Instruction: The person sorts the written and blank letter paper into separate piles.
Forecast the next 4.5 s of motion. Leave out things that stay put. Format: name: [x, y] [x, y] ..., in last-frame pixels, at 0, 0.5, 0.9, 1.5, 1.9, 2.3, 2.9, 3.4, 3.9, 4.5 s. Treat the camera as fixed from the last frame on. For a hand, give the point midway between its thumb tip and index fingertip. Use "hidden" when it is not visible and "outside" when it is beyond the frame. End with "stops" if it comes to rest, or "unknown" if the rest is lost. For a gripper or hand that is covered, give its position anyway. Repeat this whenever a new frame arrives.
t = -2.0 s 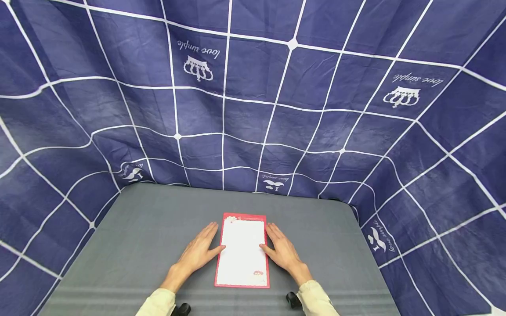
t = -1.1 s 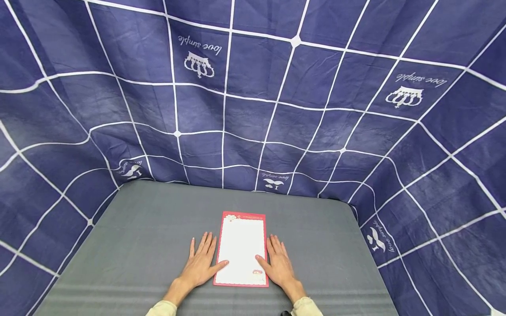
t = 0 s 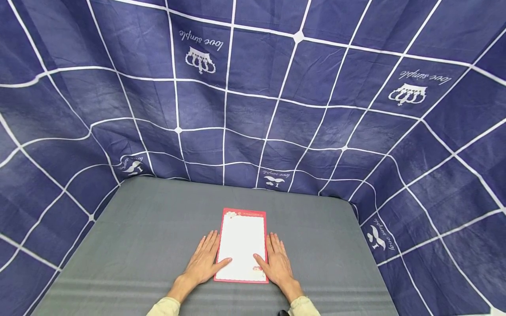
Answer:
red-bordered letter paper sheet: [242, 245] [242, 245] [241, 245] [242, 245] [244, 243] [243, 241] [244, 244] [235, 240] [208, 236] [181, 240]
right hand: [258, 249] [258, 249] [259, 247] [262, 242] [265, 241] [266, 242] [266, 243] [259, 238] [230, 232] [205, 240]

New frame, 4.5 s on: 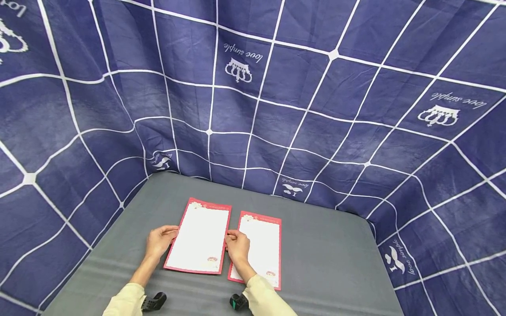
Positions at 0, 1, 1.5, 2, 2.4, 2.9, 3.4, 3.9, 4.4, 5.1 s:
left hand: [171, 233] [167, 236] [168, 237] [168, 237] [169, 234] [220, 244] [231, 251] [234, 251] stops
right hand: [222, 238] [216, 240] [216, 242] [217, 246] [223, 244] [278, 242] [278, 252] stops

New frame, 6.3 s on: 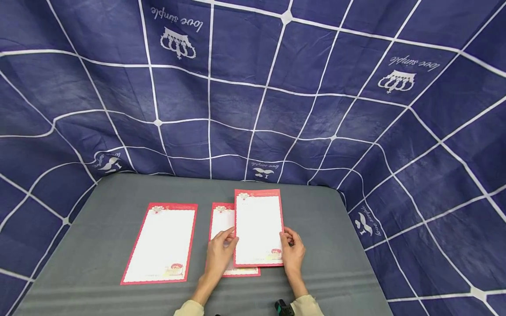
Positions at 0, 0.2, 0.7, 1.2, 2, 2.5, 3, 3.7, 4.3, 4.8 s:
red-bordered letter paper sheet: [259, 227] [269, 226] [291, 228] [297, 234] [292, 238] stops
left hand: [233, 237] [244, 234] [268, 236] [274, 240] [271, 245] [272, 249] [241, 235] [212, 236] [209, 248] [210, 253]
right hand: [281, 234] [292, 233] [315, 236] [319, 240] [313, 244] [312, 245] [279, 230] [252, 235] [247, 248] [246, 250]

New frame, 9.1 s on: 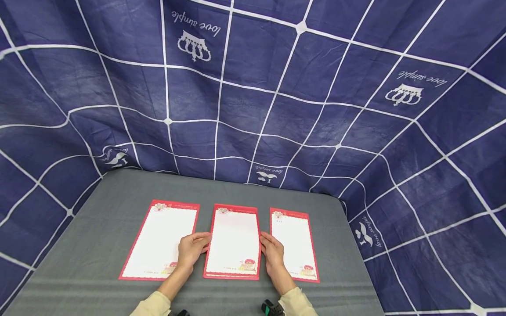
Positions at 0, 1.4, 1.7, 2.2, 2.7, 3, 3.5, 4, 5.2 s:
red-bordered letter paper sheet: [235, 241] [202, 232] [185, 235] [168, 239] stops
left hand: [206, 239] [169, 227] [150, 229] [131, 237] [128, 243] [128, 244] [127, 245] [150, 231] [216, 252]
right hand: [257, 237] [229, 227] [210, 230] [191, 237] [185, 240] [185, 240] [185, 242] [208, 238] [243, 249]

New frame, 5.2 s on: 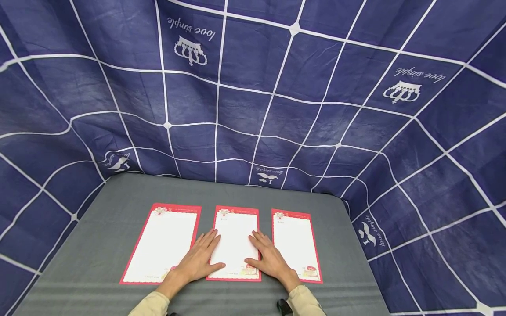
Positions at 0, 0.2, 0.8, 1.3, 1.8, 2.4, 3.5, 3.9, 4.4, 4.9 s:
left hand: [218, 254] [218, 255] [215, 253] [214, 253] [214, 254] [214, 254] [214, 251] [215, 250] [210, 240] [208, 239]
right hand: [244, 251] [244, 252] [244, 252] [245, 251] [249, 250] [249, 250] [249, 246] [249, 244] [256, 237] [259, 237]

